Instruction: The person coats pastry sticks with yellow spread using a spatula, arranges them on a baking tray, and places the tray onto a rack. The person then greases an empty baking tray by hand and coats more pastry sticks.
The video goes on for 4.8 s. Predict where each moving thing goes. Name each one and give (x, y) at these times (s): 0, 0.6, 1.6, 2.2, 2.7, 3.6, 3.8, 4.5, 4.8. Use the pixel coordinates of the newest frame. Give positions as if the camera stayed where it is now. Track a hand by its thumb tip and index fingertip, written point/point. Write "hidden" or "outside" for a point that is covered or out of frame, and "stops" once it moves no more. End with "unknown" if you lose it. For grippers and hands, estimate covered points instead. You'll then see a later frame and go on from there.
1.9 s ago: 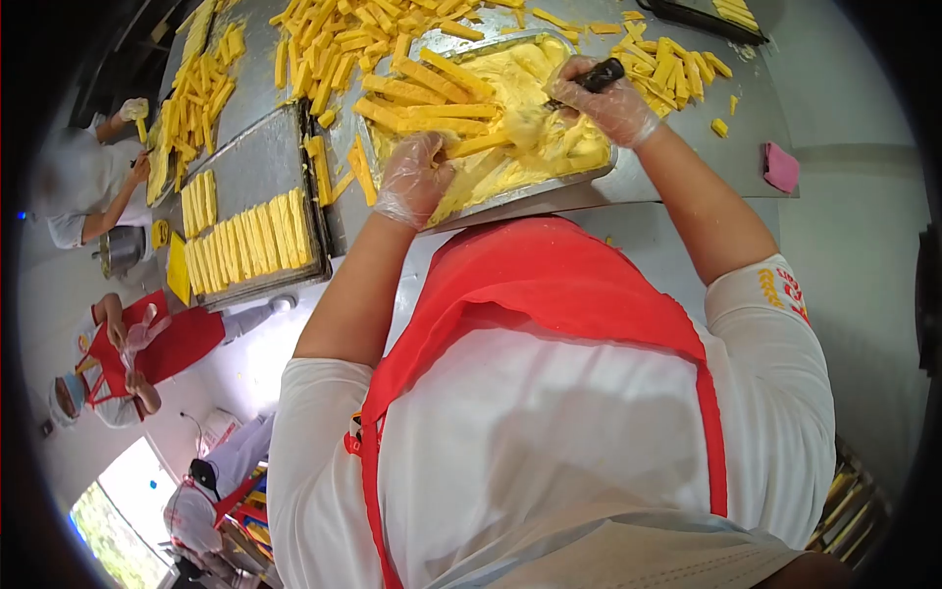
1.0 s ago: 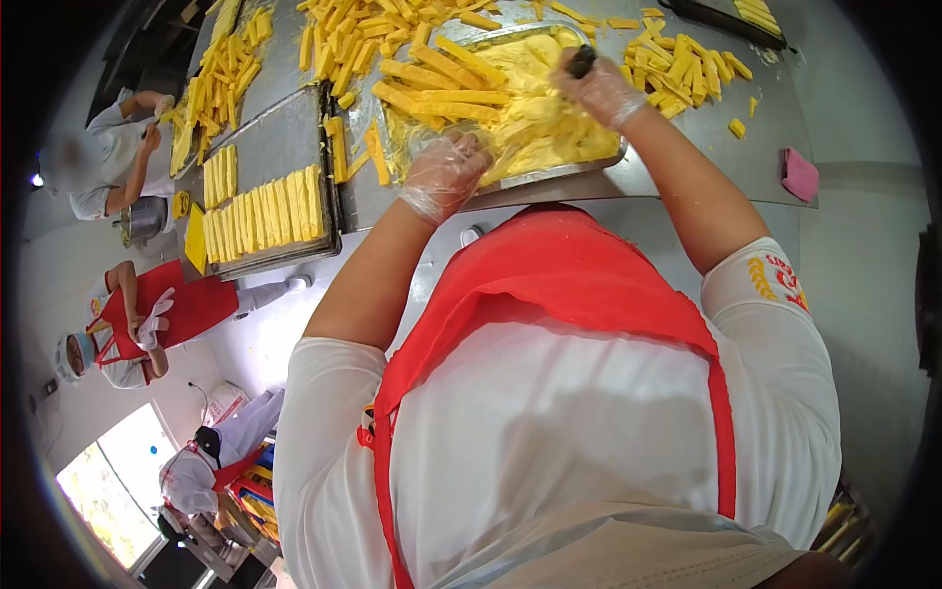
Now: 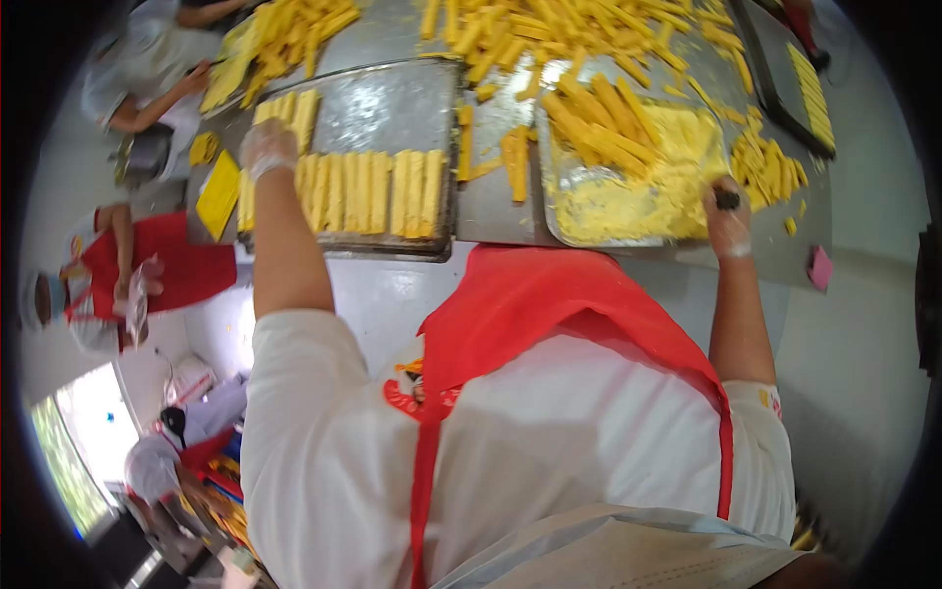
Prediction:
black-handled spatula: (721, 199) (726, 139) (741, 199) (735, 198) (728, 196) (742, 193) (736, 178) (733, 194) (725, 189)
yellow pastry stick: hidden (616, 158) (653, 195) (377, 91) (321, 116) stops
yellow pastry stick: (623, 147) (623, 147) (623, 147) (623, 147) (623, 147) (654, 180) (662, 184) (606, 135) (330, 100)
left hand: (282, 130)/(278, 128) (592, 154)/(599, 142) (647, 216)/(649, 195) (378, 122)/(364, 123) (352, 95)/(338, 85) (641, 194)/(642, 171) (655, 208)/(656, 191) (574, 158)/(564, 145) (333, 122)/(319, 124)
right hand: (709, 190)/(714, 191) (708, 128)/(713, 126) (731, 196)/(735, 197) (722, 189)/(725, 191) (714, 189)/(719, 189) (729, 186)/(734, 187) (723, 169)/(727, 172) (717, 186)/(722, 184) (711, 181)/(714, 179)

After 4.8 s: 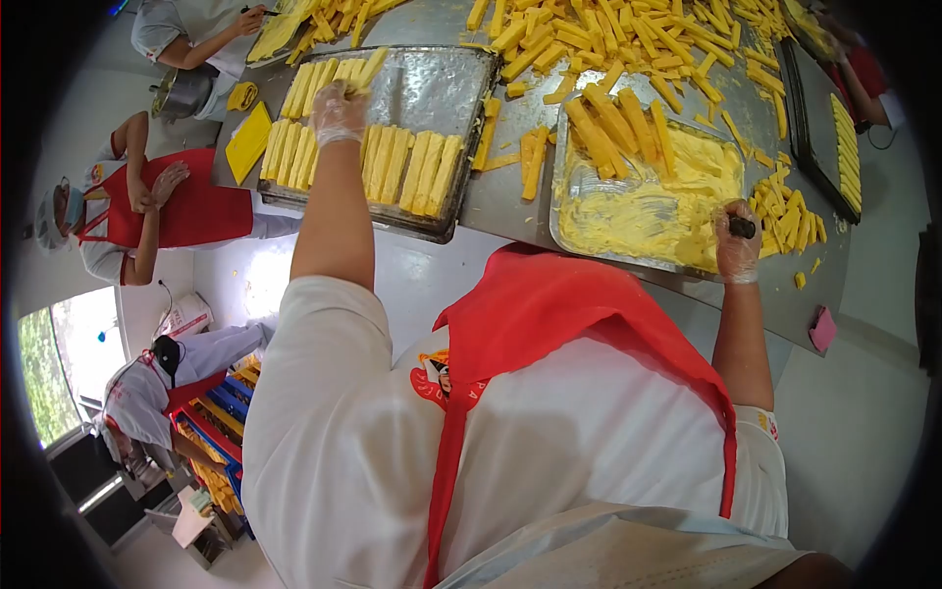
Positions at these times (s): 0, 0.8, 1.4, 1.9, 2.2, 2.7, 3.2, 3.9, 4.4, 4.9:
black-handled spatula: (734, 225) (756, 187) (732, 197) (742, 197) (742, 198) (733, 210) (713, 147) (742, 196) (716, 183) (727, 198)
yellow pastry stick: (664, 138) (666, 141) (654, 175) (658, 189) (646, 193) (378, 80) stops
yellow pastry stick: hidden hidden (638, 127) (638, 127) (638, 127) (638, 127) (638, 127) (631, 165) (645, 187) (650, 197)
left hand: (365, 93)/(352, 92) (655, 107)/(667, 108) (639, 179)/(645, 166) (650, 202)/(645, 183) (638, 207)/(635, 194) (368, 98)/(355, 98) (617, 90)/(630, 69) (614, 178)/(629, 165) (628, 200)/(632, 176) (632, 211)/(637, 195)
right hand: (722, 215)/(726, 213) (745, 176)/(751, 171) (721, 193)/(724, 192) (726, 189)/(730, 190) (733, 190)/(737, 195) (718, 198)/(724, 200) (702, 134)/(708, 137) (740, 187)/(742, 181) (705, 179)/(709, 179) (714, 190)/(714, 189)

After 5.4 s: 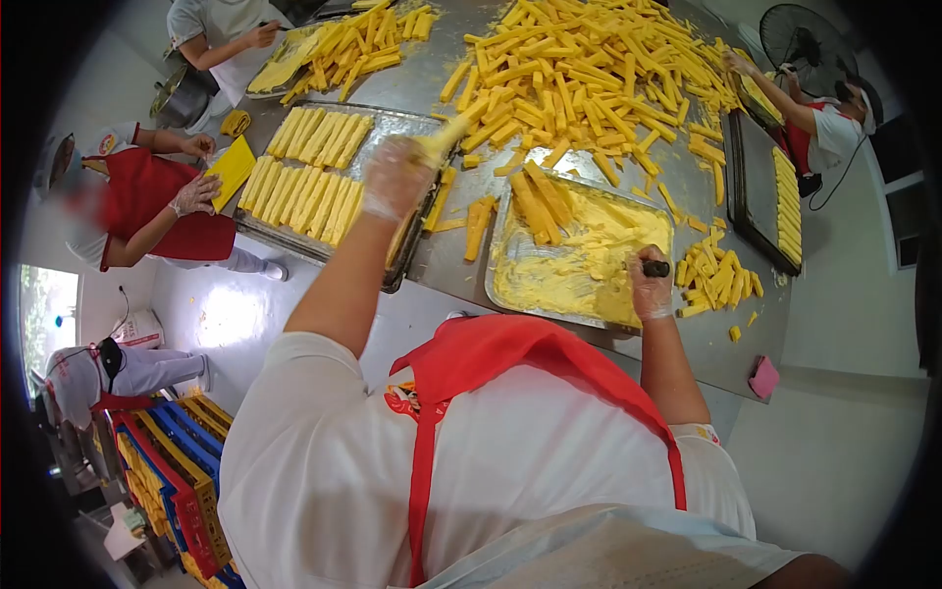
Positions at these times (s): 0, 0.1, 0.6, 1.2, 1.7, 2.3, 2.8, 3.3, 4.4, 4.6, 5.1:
black-handled spatula: (648, 268) (647, 267) (633, 246) (651, 253) (638, 264) (667, 272) (657, 283) (650, 282) (656, 245) (641, 282) (651, 265)
yellow pastry stick: (453, 130) (383, 127) (365, 144) stops
yellow pastry stick: (548, 193) (548, 193) (548, 193) (548, 193) (566, 197) (574, 205) (591, 271) (581, 276) (379, 147) stops
yellow pastry stick: hidden hidden hidden (545, 214) (545, 214) (545, 214) (545, 214) (545, 214) (553, 224) (570, 224) (589, 251)
left hand: (428, 159)/(421, 155) (380, 139)/(371, 137) (497, 156)/(504, 139) (530, 176)/(535, 166) (542, 177)/(551, 169) (546, 209)/(554, 193) (569, 286)/(581, 280) (561, 273)/(553, 251) (534, 187)/(544, 186) (544, 208)/(556, 199) (561, 251)/(567, 238)
right hand: (634, 262)/(638, 261) (633, 259)/(637, 258) (622, 242)/(627, 240) (644, 247)/(647, 244) (631, 271)/(634, 261) (661, 263)/(667, 258) (641, 276)/(644, 276) (640, 276)/(645, 278) (650, 234)/(654, 235) (633, 283)/(634, 280) (639, 257)/(643, 258)

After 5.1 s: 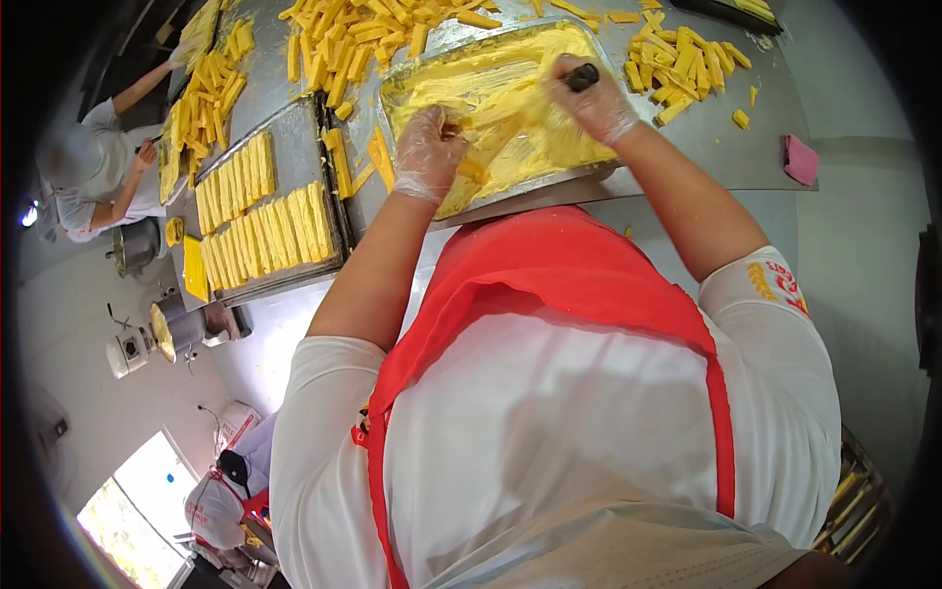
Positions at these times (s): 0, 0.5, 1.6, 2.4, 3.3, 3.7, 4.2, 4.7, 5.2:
black-handled spatula: (567, 87) (558, 96) (456, 74) (537, 74) (558, 73) (588, 95) (565, 104) (539, 114) (430, 144)
yellow pastry stick: (493, 113) (499, 134) (272, 158) (272, 158) (272, 158) (272, 158) hidden hidden hidden
yellow pastry stick: (469, 169) hidden (457, 163) (480, 114) (496, 127) (371, 102) (276, 154) stops
yellow pastry stick: hidden hidden hidden hidden hidden hidden hidden (292, 51) (277, 20)
left hand: (456, 135)/(455, 118) (478, 151)/(478, 135) (408, 148)/(424, 138) (453, 120)/(439, 101) (470, 146)/(473, 132) (353, 140)/(334, 139) (255, 145)/(241, 140) (291, 70)/(285, 68) (246, 30)/(241, 24)
right hand: (546, 86)/(552, 84) (535, 101)/(546, 98) (440, 77)/(450, 73) (513, 79)/(521, 77) (533, 79)/(543, 74) (562, 93)/(568, 92) (548, 98)/(548, 97) (532, 109)/(532, 102) (428, 139)/(423, 132)

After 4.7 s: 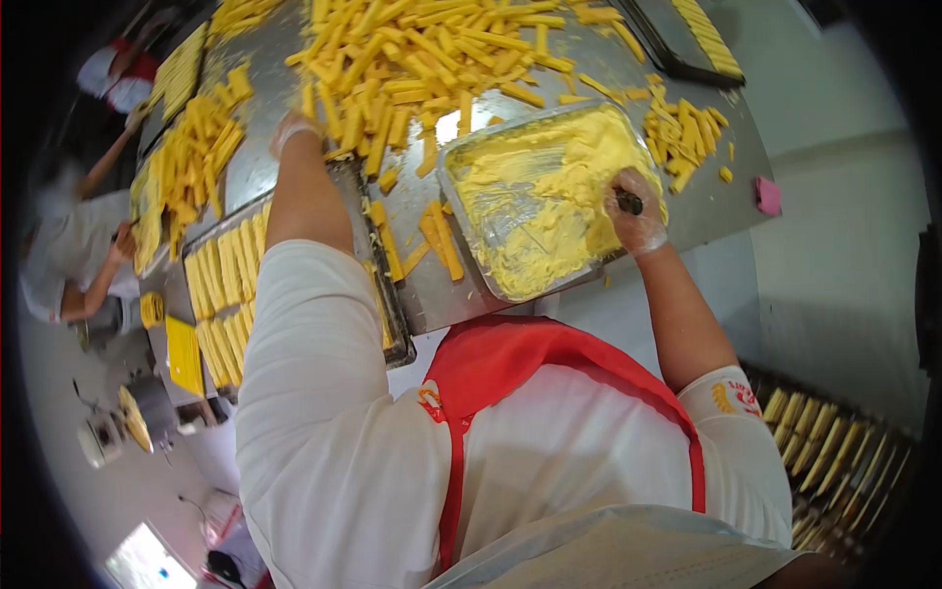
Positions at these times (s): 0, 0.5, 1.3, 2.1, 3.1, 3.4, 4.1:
black-handled spatula: (623, 202) (537, 229) (644, 176) (643, 182) (624, 190) (538, 238) (642, 170)
yellow pastry stick: (308, 103) (320, 59) (574, 194) (524, 192) (363, 214) (326, 222) (326, 222)
yellow pastry stick: hidden hidden hidden hidden (325, 101) (290, 70) (550, 200)
left hand: (315, 125)/(304, 123) (297, 59)/(287, 51) (575, 212)/(564, 195) (514, 228)/(499, 219) (334, 117)/(317, 116) (276, 88)/(266, 91) (537, 230)/(528, 212)
right hand: (613, 196)/(619, 191) (533, 223)/(533, 217) (634, 176)/(637, 174) (626, 181)/(635, 179) (615, 190)/(617, 184) (537, 231)/(533, 222) (646, 167)/(641, 163)

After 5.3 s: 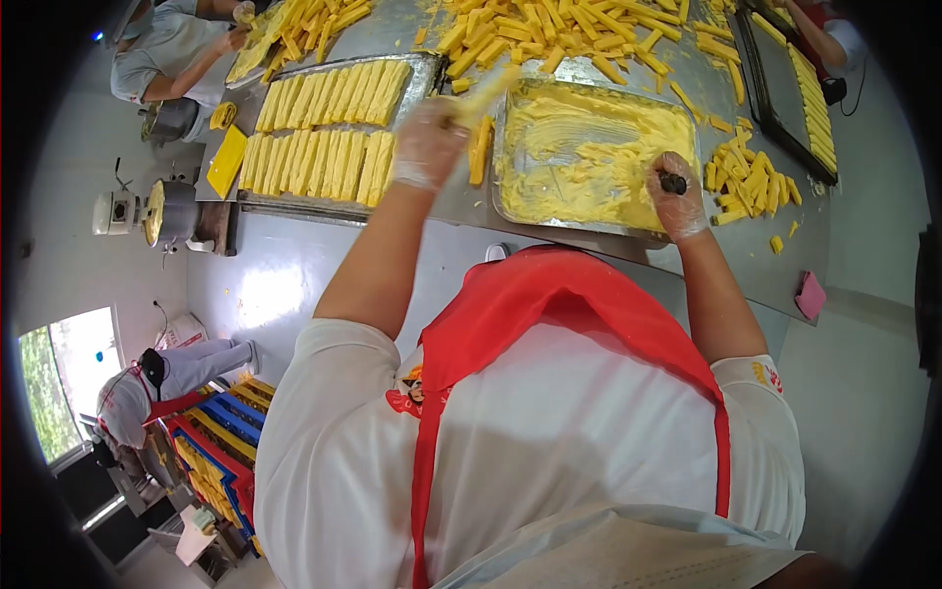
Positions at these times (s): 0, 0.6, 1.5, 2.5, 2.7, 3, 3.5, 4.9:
black-handled spatula: (667, 184) (646, 179) (693, 155) (670, 168) (708, 207) (695, 256) (683, 252) (683, 252)
dark metal baking tray: (336, 133) (336, 133) (336, 133) (336, 133) (336, 133) (336, 133) (336, 133) (314, 138)
yellow pastry stick: (487, 94) (456, 94) (416, 96) (416, 96) (416, 96) hidden hidden hidden
yellow pastry stick: hidden hidden (594, 116) (644, 180) (577, 107) (436, 92) (418, 116) (369, 92)
left hand: (463, 120)/(457, 115) (432, 49)/(431, 45) (556, 113)/(564, 100) (587, 174)/(579, 157) (516, 131)/(508, 120) (407, 113)/(398, 107) (295, 297)/(284, 287) (276, 350)/(274, 347)
right hand: (651, 175)/(658, 174) (638, 169)/(640, 166) (681, 142)/(686, 142) (660, 167)/(665, 162) (699, 209)/(709, 204) (690, 250)/(689, 232) (687, 242)/(685, 222) (368, 163)/(359, 162)

